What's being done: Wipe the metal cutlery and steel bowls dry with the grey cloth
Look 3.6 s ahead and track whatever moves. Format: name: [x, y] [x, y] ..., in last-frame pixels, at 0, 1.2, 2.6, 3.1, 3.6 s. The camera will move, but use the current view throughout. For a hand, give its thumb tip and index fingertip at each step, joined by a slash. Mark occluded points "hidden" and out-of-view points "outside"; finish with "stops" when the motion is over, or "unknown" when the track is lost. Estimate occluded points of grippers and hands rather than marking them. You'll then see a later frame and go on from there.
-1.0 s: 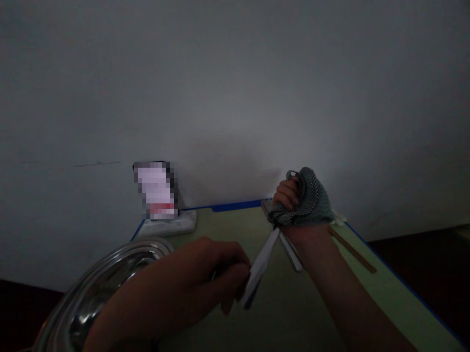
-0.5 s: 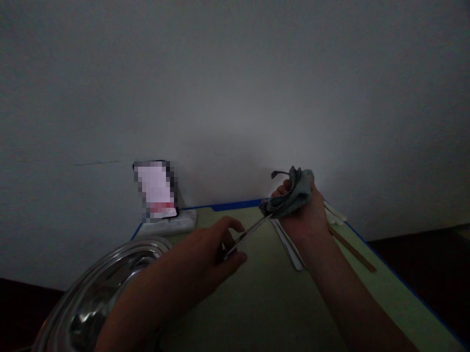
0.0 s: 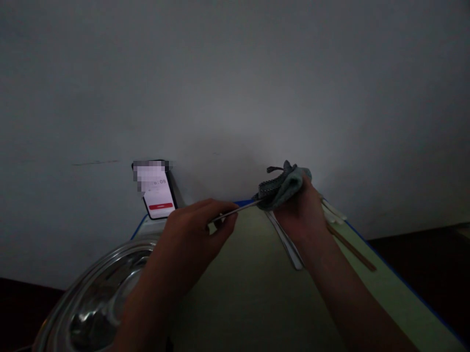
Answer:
grey cloth: [285, 188] [288, 204] [255, 211] [248, 214] [282, 208]
metal table knife: [256, 202] [260, 234] hidden hidden [271, 231]
left hand: [234, 217]/[240, 212] [238, 269]/[242, 254] [247, 257]/[242, 263] [252, 258]/[249, 256] [273, 246]/[266, 234]
right hand: [293, 170]/[285, 169] [292, 171]/[289, 191] [248, 192]/[255, 213] [242, 192]/[248, 210] [287, 186]/[276, 201]

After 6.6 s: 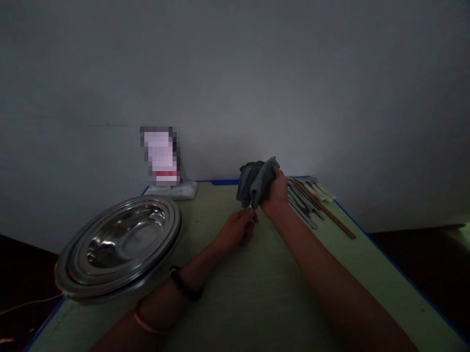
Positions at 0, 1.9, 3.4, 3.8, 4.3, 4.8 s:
metal table knife: [252, 201] [251, 201] [247, 210] [247, 213] [254, 209] [251, 201]
left hand: [255, 209]/[254, 221] [246, 208]/[255, 214] [247, 222]/[247, 212] [247, 223]/[250, 223] [255, 226]/[255, 231] [248, 216]/[246, 211]

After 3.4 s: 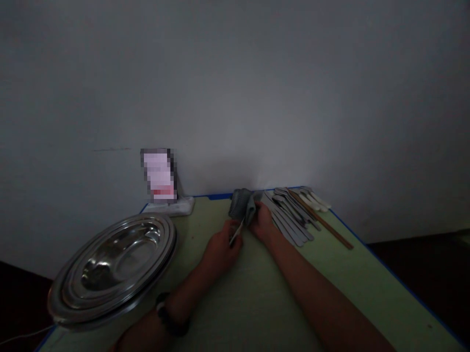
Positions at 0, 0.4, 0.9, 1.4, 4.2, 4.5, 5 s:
grey cloth: hidden [252, 210] [250, 205] [248, 204] [240, 207] [232, 214] [237, 207]
metal table knife: [242, 224] [243, 227] [247, 222] [245, 214] [243, 231] [236, 227] [241, 226]
left hand: [242, 236]/[242, 225] [242, 237]/[245, 236] [249, 239]/[249, 245] [243, 230]/[241, 225] [257, 270]/[245, 276] [250, 252]/[241, 265] [248, 257]/[240, 266]

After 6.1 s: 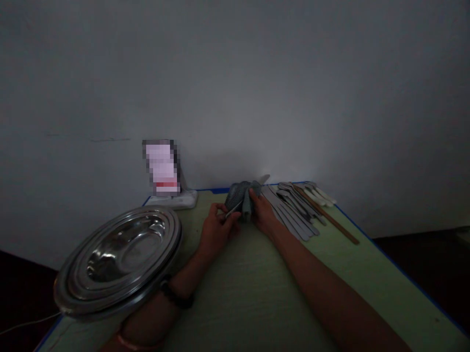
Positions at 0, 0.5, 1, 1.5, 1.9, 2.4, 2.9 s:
grey cloth: [242, 198] [246, 200] [238, 200] [237, 210] [237, 205] [235, 195] hidden
left hand: [241, 213]/[231, 214] [248, 222]/[247, 226] [245, 215]/[241, 230] [254, 230]/[242, 250] [255, 229]/[248, 244] [251, 226]/[247, 239] [249, 226]/[248, 238]
right hand: [250, 189]/[245, 193] [256, 185]/[248, 188] [240, 196]/[237, 198] [238, 203]/[235, 204] [241, 191]/[235, 199] [237, 184]/[236, 192] unknown

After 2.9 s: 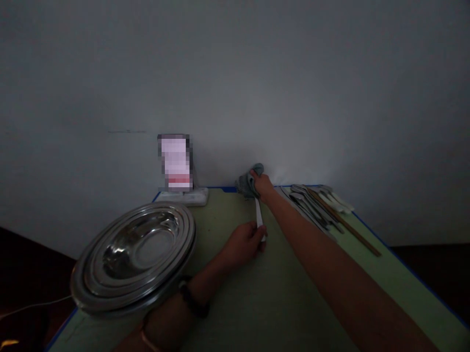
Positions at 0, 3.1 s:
metal table knife: [258, 206] [266, 216]
left hand: [265, 228]/[263, 240] [273, 242]/[267, 252]

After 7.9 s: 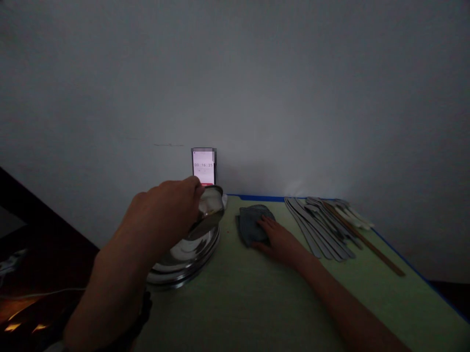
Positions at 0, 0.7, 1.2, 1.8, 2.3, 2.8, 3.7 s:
grey cloth: [254, 224] [290, 198] [320, 166] [294, 212] [296, 171] [279, 178] [283, 172]
small steel bowl: [198, 213] [255, 221] [287, 211] [301, 233] [280, 189] [273, 165] [265, 168]
left hand: [200, 191]/[195, 199] [256, 208]/[242, 229] [262, 167]/[254, 198] [270, 181]/[266, 213] [267, 178]/[272, 178] [265, 172]/[253, 155] [247, 162]/[246, 152]
right hand: [253, 246]/[257, 221] [289, 197]/[287, 203] [317, 175]/[317, 166] [275, 210]/[274, 200] [297, 166]/[297, 163] [275, 180]/[273, 175] [282, 173]/[281, 166]

